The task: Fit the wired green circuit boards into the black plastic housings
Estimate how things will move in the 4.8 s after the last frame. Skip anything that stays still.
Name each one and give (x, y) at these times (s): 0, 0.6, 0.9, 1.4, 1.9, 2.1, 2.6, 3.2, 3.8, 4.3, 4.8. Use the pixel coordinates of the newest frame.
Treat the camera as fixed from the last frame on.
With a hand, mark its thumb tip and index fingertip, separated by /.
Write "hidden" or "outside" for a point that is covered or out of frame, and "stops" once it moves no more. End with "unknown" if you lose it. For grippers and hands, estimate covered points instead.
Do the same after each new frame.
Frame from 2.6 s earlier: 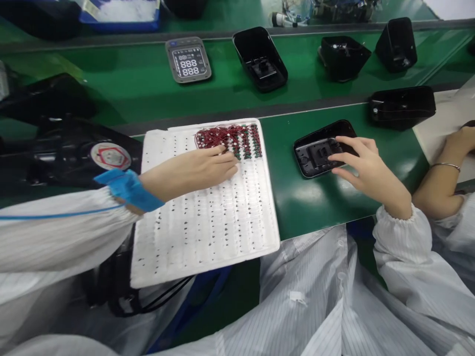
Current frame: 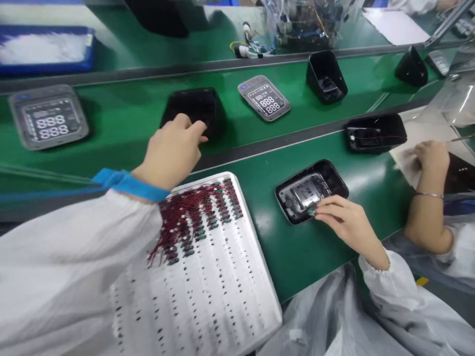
black plastic housing: (312, 191) (312, 191) (312, 191) (312, 191) (320, 186) (320, 184) (322, 181) (319, 182) (372, 141) stops
black plastic housing: (194, 115) (281, 153) (279, 152) (279, 152) (279, 152) (279, 152) (279, 152) (279, 152) (279, 152) (280, 151) (313, 181)
wired green circuit board: (312, 212) (322, 212) (306, 204) (293, 192) (298, 203) (298, 203) (299, 204) (300, 205) (350, 151) stops
left hand: (206, 139)/(202, 145) (259, 182)/(270, 191) (278, 191)/(289, 189) (295, 196)/(290, 213) (289, 212)/(290, 209) (287, 209)/(286, 207) (289, 208)/(291, 204) (294, 212)/(296, 207) (303, 206)/(310, 209) (207, 235)/(235, 219) (225, 208)/(231, 214)
right hand: (317, 214)/(312, 216) (323, 214)/(322, 217) (309, 205)/(308, 207) (298, 194)/(287, 194) (300, 202)/(297, 205) (300, 198)/(301, 205) (290, 193)/(296, 198) (331, 215)/(325, 213) (363, 170)/(358, 164) (298, 168)/(294, 167) (341, 204)/(332, 194)

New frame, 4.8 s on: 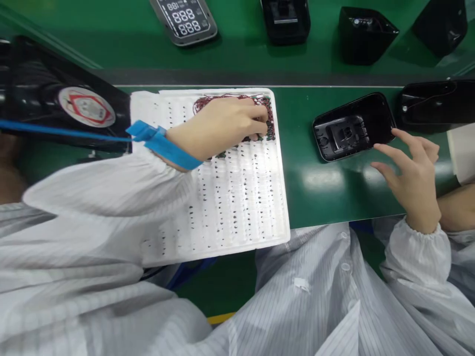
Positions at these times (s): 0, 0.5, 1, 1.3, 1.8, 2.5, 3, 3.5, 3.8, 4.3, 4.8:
black plastic housing: (286, 20) (286, 20) (286, 20) (286, 20) (286, 20) outside (142, 152) (158, 194) stops
wired green circuit board: hidden hidden hidden (259, 123) (355, 165) (346, 158) (329, 173) (336, 182) (330, 186) (330, 142) (322, 142)
left hand: (258, 128)/(260, 141) (266, 126)/(262, 134) (265, 131)/(259, 140) (250, 117)/(252, 132) (344, 176)/(346, 173) (233, 31)/(229, 24) (188, 231)/(203, 214) (235, 216)/(234, 208) (334, 192)/(328, 202) (326, 146)/(328, 152) (329, 161)/(327, 150)
right hand: (375, 162)/(368, 150) (379, 177)/(371, 174) (368, 179)/(362, 177) (356, 183)/(348, 183) (345, 168)/(325, 169) (355, 151)/(346, 173) (331, 170)/(332, 184) (339, 184)/(340, 198) (330, 189)/(328, 199) (332, 144)/(325, 144) (330, 138)/(321, 143)

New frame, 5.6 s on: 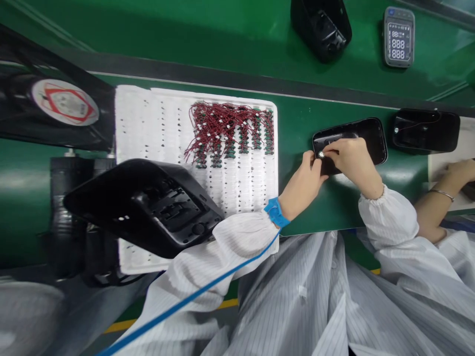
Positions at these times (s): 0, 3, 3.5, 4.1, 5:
black plastic housing: (350, 145) (375, 161) (391, 167) (403, 163) (427, 154)
black plastic housing: (145, 207) (224, 213) (327, 160) (338, 151) (355, 169)
black plastic housing: hidden outside outside outside (346, 120)
wired green circuit board: (321, 154) hidden hidden hidden (400, 140)
left hand: (327, 176)/(323, 164) (192, 268)/(247, 245) (308, 181)/(324, 189) (228, 48)/(227, 34) (307, 138)/(313, 148)
right hand: (329, 150)/(321, 155) (367, 153)/(362, 156) (370, 151)/(367, 149) unknown

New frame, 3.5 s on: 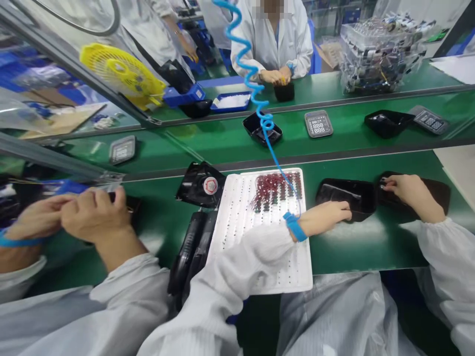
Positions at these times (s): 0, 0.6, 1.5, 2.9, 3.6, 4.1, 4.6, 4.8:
black plastic housing: (413, 195) (418, 187) (427, 174) stops
black plastic housing: (346, 198) (355, 189) (376, 202) (368, 206) stops
black plastic housing: (263, 129) (249, 122) (343, 165) (348, 171) stops
wired green circuit board: hidden hidden hidden (277, 205) (274, 200) (301, 242) (331, 235) (338, 225)
left hand: (331, 215)/(348, 222) (274, 148)/(274, 142) (323, 182)/(330, 189) (261, 211)/(259, 210) (269, 211)/(265, 208) (316, 258)/(311, 245) (334, 242)/(331, 252) (338, 231)/(337, 240)

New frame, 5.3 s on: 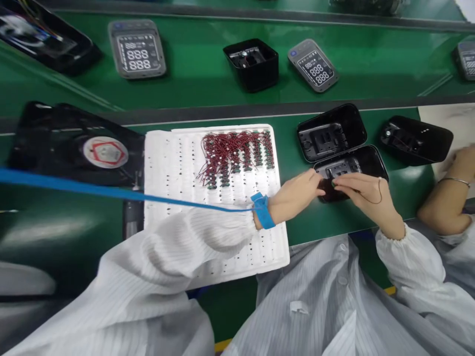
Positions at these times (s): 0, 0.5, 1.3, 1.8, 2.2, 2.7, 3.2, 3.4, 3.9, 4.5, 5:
wired green circuit board: (333, 184) (322, 184) stops
wired green circuit board: hidden hidden hidden hidden hidden (256, 161) (255, 160) (237, 151) (303, 218) (337, 193) (321, 175)
left hand: (324, 192)/(321, 187) (322, 192)/(316, 180) (318, 191)/(320, 184) (270, 179)/(272, 175) (255, 170)/(254, 165) (259, 159)/(257, 161) (252, 162)/(254, 167) (235, 157)/(238, 163) (299, 234)/(298, 241) (338, 201)/(331, 207) (328, 186)/(317, 192)
right hand: (336, 186)/(330, 185) (332, 180)/(325, 188) (342, 177)/(336, 177) (369, 199)/(366, 201) (320, 224)/(312, 226) (312, 230)/(307, 231) (310, 234)/(307, 236) (310, 235)/(305, 238) (314, 243)/(299, 222) (348, 185)/(341, 185) (328, 178)/(321, 180)

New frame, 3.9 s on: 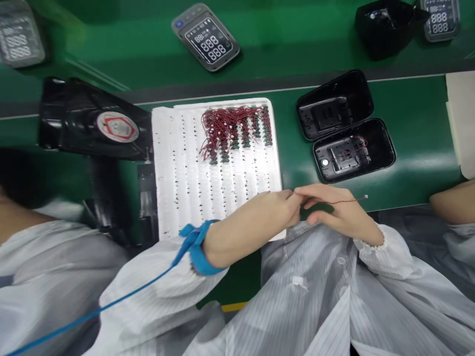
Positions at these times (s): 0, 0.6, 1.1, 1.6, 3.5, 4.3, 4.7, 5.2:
wired green circuit board: (297, 194) (330, 164) (315, 146) (311, 126) (301, 107) (308, 121) (307, 122) (312, 119)
left hand: (292, 210)/(292, 217) (333, 177)/(326, 184) (327, 164)/(313, 169) (323, 136)/(312, 143) (311, 137)/(303, 109) (311, 135)/(307, 110) (310, 135)/(307, 114) (314, 142)/(318, 124)
right hand: (304, 217)/(291, 197) (344, 159)/(339, 161) (327, 154)/(319, 158) (320, 131)/(312, 137) (309, 113)/(304, 118) (315, 126)/(306, 113) (336, 111)/(331, 86) (353, 134)/(342, 129)

